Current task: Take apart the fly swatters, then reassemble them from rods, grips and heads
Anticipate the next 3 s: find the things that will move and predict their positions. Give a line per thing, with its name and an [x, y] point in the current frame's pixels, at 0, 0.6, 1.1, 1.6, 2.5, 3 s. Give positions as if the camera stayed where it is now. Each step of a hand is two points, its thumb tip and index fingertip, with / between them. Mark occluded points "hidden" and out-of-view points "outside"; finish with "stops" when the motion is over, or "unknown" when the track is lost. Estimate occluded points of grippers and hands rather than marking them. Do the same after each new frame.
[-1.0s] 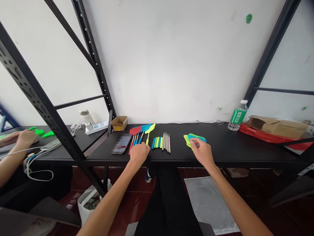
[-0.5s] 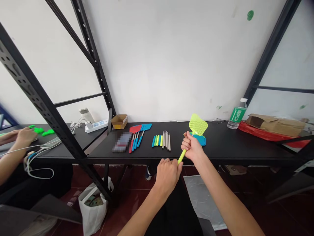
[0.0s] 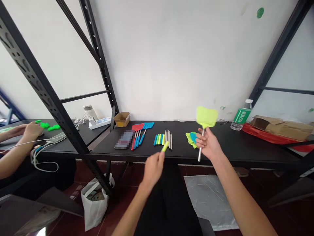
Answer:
yellow-green swatter head: [207, 117] [182, 129] [169, 128] [158, 125] [141, 134] [145, 136]
yellow-green grip: [165, 147] [154, 139] [153, 140] [153, 140] hidden hidden
metal rod: [201, 146] [194, 164] [185, 166] [172, 150] [183, 150] [178, 141]
left hand: [164, 153]/[163, 165] [159, 140]/[158, 140] [173, 138]/[174, 149] [166, 134]/[166, 140] [146, 143]/[147, 150] [148, 145]/[150, 151]
right hand: [204, 126]/[201, 130] [186, 141]/[188, 146] [175, 142]/[176, 149] [165, 140]/[168, 149] [177, 134]/[175, 134] [174, 133]/[176, 128]

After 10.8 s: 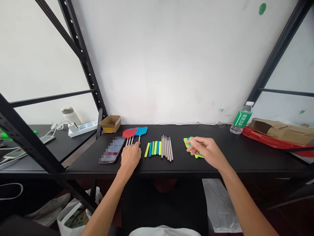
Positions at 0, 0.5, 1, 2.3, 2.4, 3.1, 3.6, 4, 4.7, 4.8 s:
blue swatter head: [142, 131] [190, 120] [219, 136] [288, 144] [281, 140] [172, 126] [157, 135] [157, 132] [135, 123] [128, 121]
blue grip: hidden [171, 144] [175, 153] [157, 141] [156, 142] [149, 146] [144, 148] stops
metal rod: [139, 139] [177, 135] [194, 146] [229, 139] [218, 138] [192, 165] [183, 179] [180, 175] [178, 170] [178, 168]
left hand: [138, 148]/[139, 144] [166, 152]/[169, 150] [172, 157]/[168, 157] [155, 145]/[151, 160] unknown
right hand: [191, 140]/[187, 145] [180, 141]/[175, 151] [182, 140]/[191, 156] [228, 132]/[227, 146] [218, 134]/[213, 141] [181, 143]/[182, 149] [170, 153]/[172, 160] [167, 151]/[167, 159] [166, 151]/[164, 158] [170, 147]/[168, 156]

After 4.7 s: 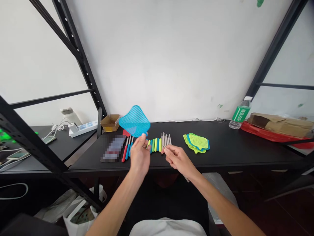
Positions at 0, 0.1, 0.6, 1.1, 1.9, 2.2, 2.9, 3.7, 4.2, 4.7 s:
blue swatter head: [134, 121] [127, 119] [136, 121] [137, 122] [161, 141] [163, 138] [196, 140] stops
metal rod: [178, 165] [178, 164] [181, 163] [178, 151] hidden hidden [172, 147] stops
blue swatter head: [137, 130] [137, 130] [137, 130] [137, 130] [137, 130] [137, 130] [137, 130] [137, 130] [138, 131] [148, 127]
blue grip: [130, 150] [130, 150] [130, 150] [130, 150] [130, 150] [130, 150] [132, 148] [134, 146] [136, 143] [139, 139]
metal rod: [132, 139] [132, 139] [132, 139] [132, 139] [132, 139] [132, 139] [132, 139] [133, 140] [135, 141] [142, 135]
left hand: [146, 136]/[145, 137] [140, 133]/[139, 135] [146, 135]/[146, 137] [148, 136]/[149, 138] [169, 146]/[167, 151] [168, 146]/[167, 151] [137, 148]/[135, 144] [134, 150]/[132, 149] [135, 151]/[133, 151] [138, 144]/[140, 138]
right hand: [165, 148]/[164, 155] [169, 144]/[168, 152] [179, 139]/[186, 152] [179, 147]/[177, 138] [174, 143]/[178, 129] [178, 142]/[181, 126] [208, 140]/[205, 139] [202, 141]/[201, 141] [202, 140]/[200, 141] [197, 139]/[195, 140]

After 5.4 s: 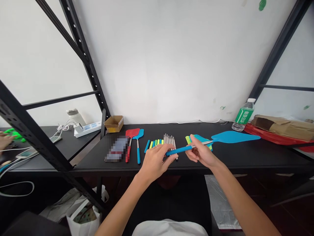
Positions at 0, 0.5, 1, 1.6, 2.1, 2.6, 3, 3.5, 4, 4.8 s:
blue swatter head: [235, 137] [233, 139] [276, 148] [187, 119] [182, 123] [180, 124] [180, 123] [180, 124] [177, 126] [161, 131]
blue grip: [179, 151] [182, 149] [155, 135] [146, 143] stops
metal rod: [201, 144] [203, 145] [211, 141] [206, 149] [198, 156] [201, 154] [201, 154] [200, 154] [198, 155] [183, 169]
left hand: [176, 156]/[175, 151] [169, 152]/[163, 160] [147, 133]/[141, 149] [144, 146]/[142, 148] [149, 148]/[147, 150] [158, 153]/[154, 143] [158, 153]/[157, 145] [166, 156]/[167, 147] [166, 155]/[167, 148] [168, 145]/[169, 153]
right hand: [190, 136]/[196, 159] [187, 141]/[201, 158] [206, 137]/[208, 155] [195, 131]/[191, 134] [188, 137]/[188, 142] [188, 136]/[188, 142] [188, 136]/[191, 143] [187, 136]/[190, 143] [185, 137]/[187, 144] [171, 149]/[173, 156]

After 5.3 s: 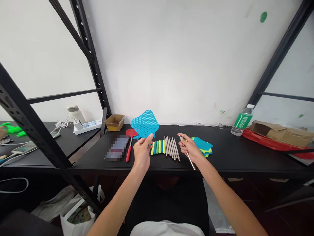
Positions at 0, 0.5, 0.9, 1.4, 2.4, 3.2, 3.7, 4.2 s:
blue swatter head: [145, 124] [147, 126] [159, 131] [183, 135] [202, 142] stops
metal rod: [187, 154] [180, 150] stops
blue fly swatter: [141, 142] [141, 142] [141, 142] [141, 142] [141, 142] [158, 128] [204, 145] [203, 144]
left hand: [152, 135]/[151, 138] [156, 137]/[155, 140] [164, 142]/[161, 148] [161, 144]/[160, 144] [145, 154]/[146, 150] [154, 143]/[158, 138] [175, 153]/[176, 149] [175, 153]/[171, 153]
right hand: [179, 138]/[178, 136] [176, 139]/[176, 133] [178, 140]/[178, 132] [191, 138]/[187, 137] [205, 145]/[204, 147] [195, 140]/[192, 144] [189, 137]/[195, 156] [189, 139]/[201, 155]

